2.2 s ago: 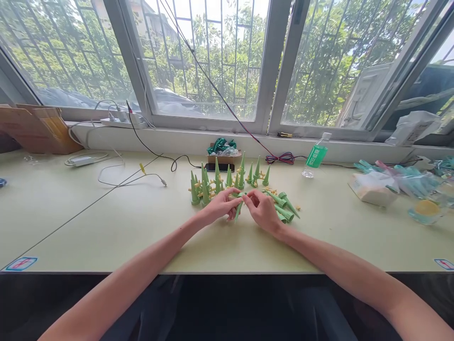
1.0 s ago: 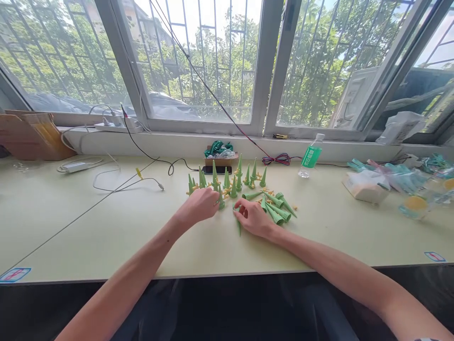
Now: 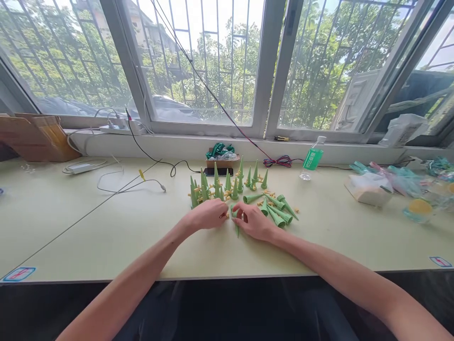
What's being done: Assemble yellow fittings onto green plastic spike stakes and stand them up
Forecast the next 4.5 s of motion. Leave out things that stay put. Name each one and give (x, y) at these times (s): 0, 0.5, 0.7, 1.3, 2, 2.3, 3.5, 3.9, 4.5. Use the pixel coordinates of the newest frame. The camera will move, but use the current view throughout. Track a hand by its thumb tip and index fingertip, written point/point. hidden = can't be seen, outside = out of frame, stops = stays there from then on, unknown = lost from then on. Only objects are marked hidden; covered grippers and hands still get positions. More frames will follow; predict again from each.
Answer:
green cone spike: (236, 223) (235, 222) (235, 221) (236, 217) (239, 209) (238, 207) (235, 199) stops
left hand: (224, 215)/(218, 220) (231, 207)/(228, 214) (235, 201)/(233, 207) (240, 197)/(237, 202) (241, 216)/(243, 205) (242, 213)/(243, 202) (242, 200)/(238, 185) stops
right hand: (235, 220)/(233, 215) (236, 218)/(233, 212) (235, 213)/(236, 209) (239, 202)/(238, 205) (244, 199)/(242, 198) (243, 200)/(242, 199) (247, 195)/(246, 195) stops

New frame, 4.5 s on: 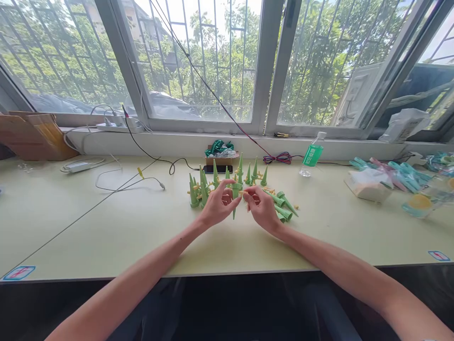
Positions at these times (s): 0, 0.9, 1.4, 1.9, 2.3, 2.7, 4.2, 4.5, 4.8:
right hand: (245, 193)/(244, 195) (246, 193)/(245, 195) (246, 194)/(245, 193) (247, 191)/(248, 203) (244, 194)/(245, 196) (247, 192)/(248, 205) stops

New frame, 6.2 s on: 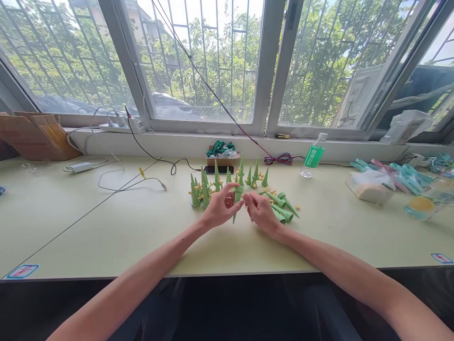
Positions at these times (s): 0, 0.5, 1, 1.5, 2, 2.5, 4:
green cone spike: (237, 202) (237, 201) (237, 201) (238, 201) (238, 200) (238, 192) (234, 192)
left hand: (244, 202)/(242, 188) (244, 202)/(242, 188) (245, 202)/(242, 188) (245, 203)/(243, 189) (242, 197)/(243, 184) (241, 195)/(240, 195) (245, 214)/(240, 221)
right hand: (245, 195)/(249, 209) (244, 195)/(246, 206) (245, 195)/(248, 208) (246, 194)/(250, 209) (248, 191)/(252, 209) (250, 190)/(255, 214) (249, 196)/(247, 190)

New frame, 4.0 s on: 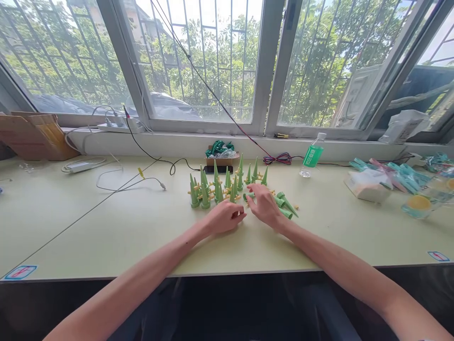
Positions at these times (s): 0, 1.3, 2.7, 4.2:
green cone spike: (248, 197) (250, 198) (238, 195) (233, 195)
left hand: (244, 214)/(239, 221) (244, 215)/(240, 222) (240, 192)/(232, 202) (238, 191)/(233, 198)
right hand: (249, 196)/(246, 190) (253, 197)/(247, 198) (245, 201)/(241, 193) (248, 207)/(248, 211)

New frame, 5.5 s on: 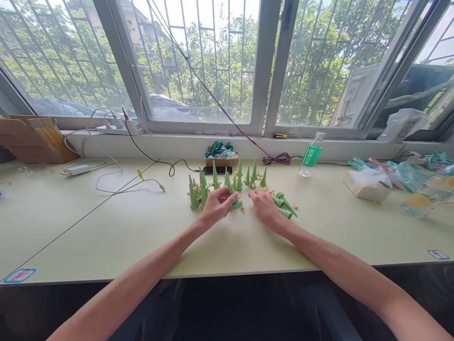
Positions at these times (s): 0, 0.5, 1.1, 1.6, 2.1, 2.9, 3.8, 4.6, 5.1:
right hand: (260, 202)/(251, 203) (251, 191)/(244, 191) (250, 191)/(246, 191) (246, 194)/(242, 193) (246, 195)/(242, 195) stops

